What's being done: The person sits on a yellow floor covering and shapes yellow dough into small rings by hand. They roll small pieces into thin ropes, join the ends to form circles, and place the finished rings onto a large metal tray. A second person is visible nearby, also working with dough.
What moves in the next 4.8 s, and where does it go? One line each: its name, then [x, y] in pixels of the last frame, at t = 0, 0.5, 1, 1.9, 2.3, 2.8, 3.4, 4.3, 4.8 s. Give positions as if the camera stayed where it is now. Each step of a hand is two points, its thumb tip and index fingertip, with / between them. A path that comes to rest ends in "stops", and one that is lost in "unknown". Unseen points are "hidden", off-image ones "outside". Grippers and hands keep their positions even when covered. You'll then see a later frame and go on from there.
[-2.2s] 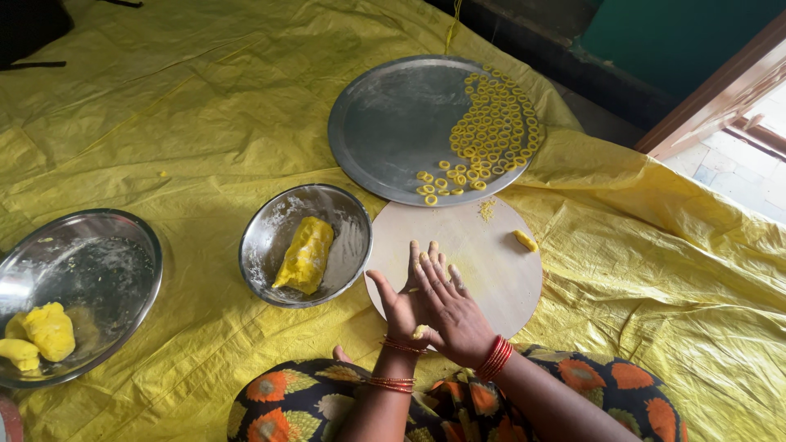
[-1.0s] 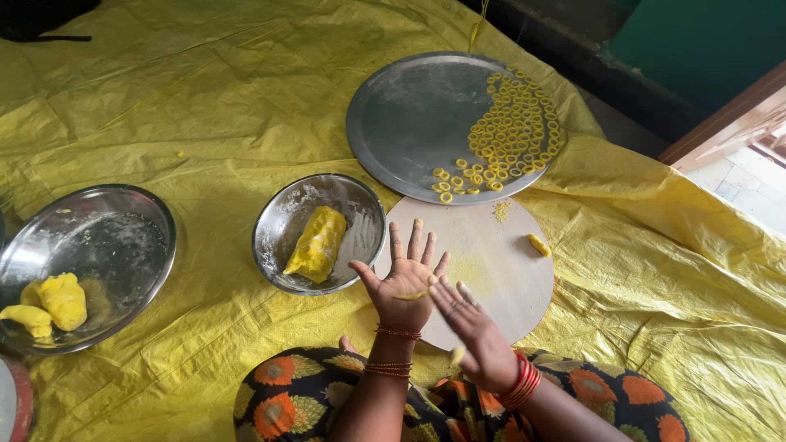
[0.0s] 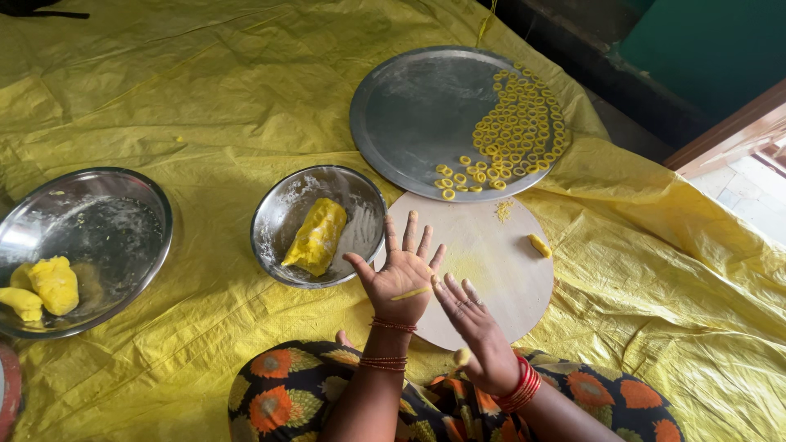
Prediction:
thin yellow dough rope / ring: [410, 293] [412, 292] [420, 289] hidden hidden [409, 295] [408, 295] [423, 284] [416, 300]
left hand: [343, 256]/[392, 210] [355, 259]/[407, 215] [363, 258]/[415, 218] [367, 261]/[421, 223] [364, 259]/[419, 221] [353, 257]/[403, 213] [347, 256]/[398, 211] [375, 263]/[430, 228] [356, 262]/[406, 221]
right hand: [455, 352]/[441, 283] [422, 353]/[425, 278] [437, 331]/[436, 262] [413, 350]/[421, 274] [410, 356]/[418, 275] [419, 373]/[416, 294] [416, 377]/[417, 294] [414, 333]/[428, 256] [446, 312]/[443, 287]

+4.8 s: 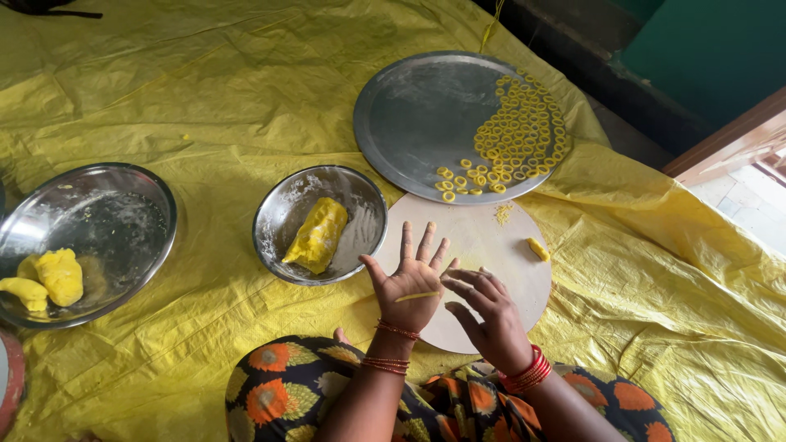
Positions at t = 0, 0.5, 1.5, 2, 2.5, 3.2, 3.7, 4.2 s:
thin yellow dough rope / ring: [418, 296] [444, 290] [469, 270] [468, 272] [473, 276] [473, 281] stops
left hand: [359, 257]/[410, 218] [393, 248]/[454, 245] [447, 267]/[446, 259] [451, 266]/[451, 259] [462, 270]/[463, 265] [470, 276]/[470, 277] [469, 278]/[471, 281] [462, 273]/[465, 274]
right hand: [447, 307]/[444, 283] [468, 292]/[468, 280] [493, 278]/[487, 267] [496, 273]/[488, 264] [490, 274]/[483, 266] [483, 285]/[481, 274] stops

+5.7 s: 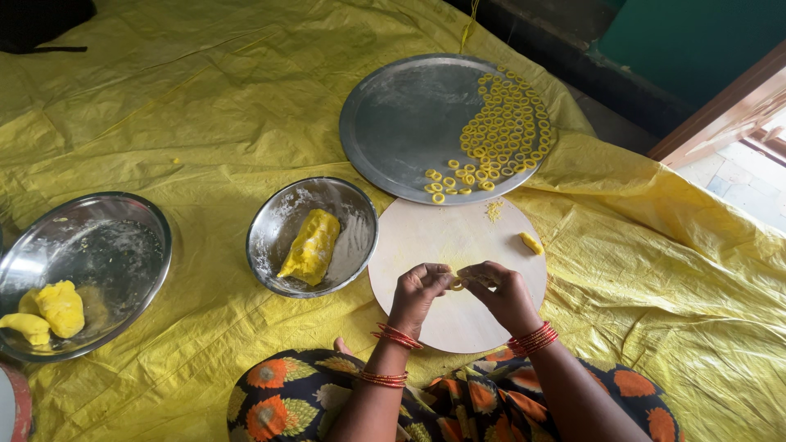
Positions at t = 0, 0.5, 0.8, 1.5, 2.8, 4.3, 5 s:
thin yellow dough rope / ring: [456, 284] [455, 283] [453, 285] [462, 268] [424, 196] stops
left hand: [449, 276]/[448, 273] [452, 277]/[449, 272] [449, 276]/[448, 273] [415, 271]/[408, 246] [399, 239]/[390, 219] stops
right hand: [467, 284]/[466, 272] [466, 285]/[465, 273] [465, 285]/[464, 274] [472, 269]/[472, 256] [431, 289]/[426, 283] [414, 299]/[422, 255] [410, 296]/[411, 266]

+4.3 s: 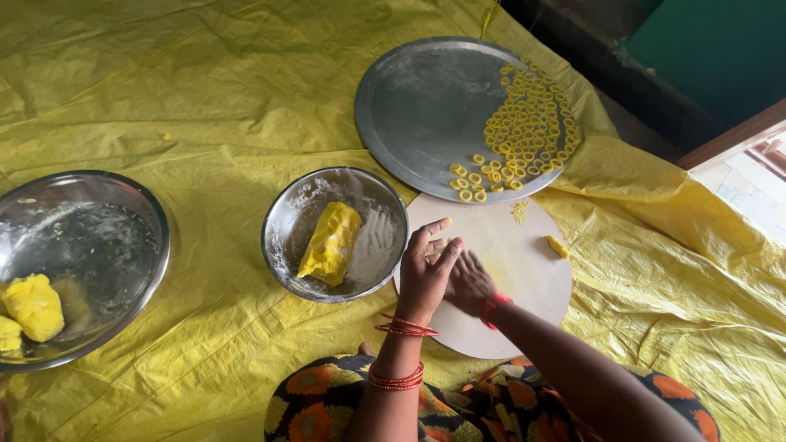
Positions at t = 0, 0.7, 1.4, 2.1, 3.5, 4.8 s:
left hand: [461, 243]/[448, 221] [464, 244]/[451, 221] [467, 246]/[452, 226] [463, 245]/[449, 223] [464, 246]/[449, 225] [462, 270]/[455, 257]
right hand: [438, 295]/[448, 250] [436, 292]/[436, 261] [446, 338]/[455, 289] [447, 338]/[449, 289] [451, 374]/[445, 320] [481, 324]/[483, 291]

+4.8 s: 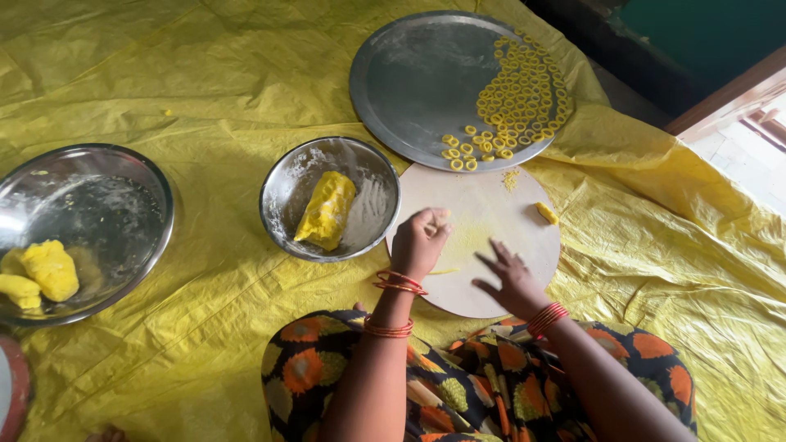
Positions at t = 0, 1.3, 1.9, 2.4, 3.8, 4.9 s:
thin yellow dough rope / ring: [441, 273] [449, 268] [460, 237] [470, 242] [484, 257] [484, 260]
left hand: [451, 229]/[445, 218] [441, 264]/[441, 270] [458, 242]/[457, 237] [465, 248]/[464, 240] [475, 252]/[476, 248] [481, 257]/[479, 257]
right hand: [472, 284]/[475, 254] [499, 262]/[498, 244] [488, 263]/[488, 238] [480, 260]/[476, 250] [501, 246]/[496, 240] [490, 255]/[487, 244]

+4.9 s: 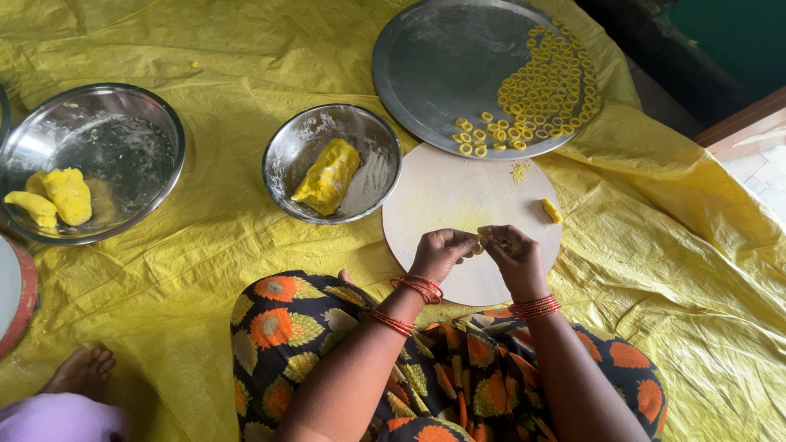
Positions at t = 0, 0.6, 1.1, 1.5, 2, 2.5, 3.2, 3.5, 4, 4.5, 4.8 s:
thin yellow dough rope / ring: [478, 246] [476, 246] [474, 249] [474, 248] [475, 248] [476, 246] [484, 227] [494, 174] hidden hidden hidden
small yellow dough log: [551, 211] [551, 211] [551, 211] [551, 211] [551, 211] [551, 211] [551, 211] [551, 211] [551, 211] [533, 214] [482, 235]
left hand: [475, 243]/[474, 243] [469, 239]/[471, 244] [466, 239]/[470, 242] [469, 238]/[468, 245] [467, 233]/[469, 238] [470, 235]/[472, 234] [469, 224]/[457, 209] [472, 223]/[461, 209] [474, 225]/[464, 210] [472, 235]/[462, 225] [468, 232]/[470, 227]
right hand: [485, 242]/[484, 231] [482, 247]/[480, 233] [483, 246]/[480, 230] [484, 249]/[483, 234] [484, 248]/[484, 234] [490, 243]/[487, 230] [485, 228]/[490, 224] [494, 171]/[497, 168] [541, 180]/[545, 180] [524, 220]/[533, 202] [480, 244]/[480, 223]

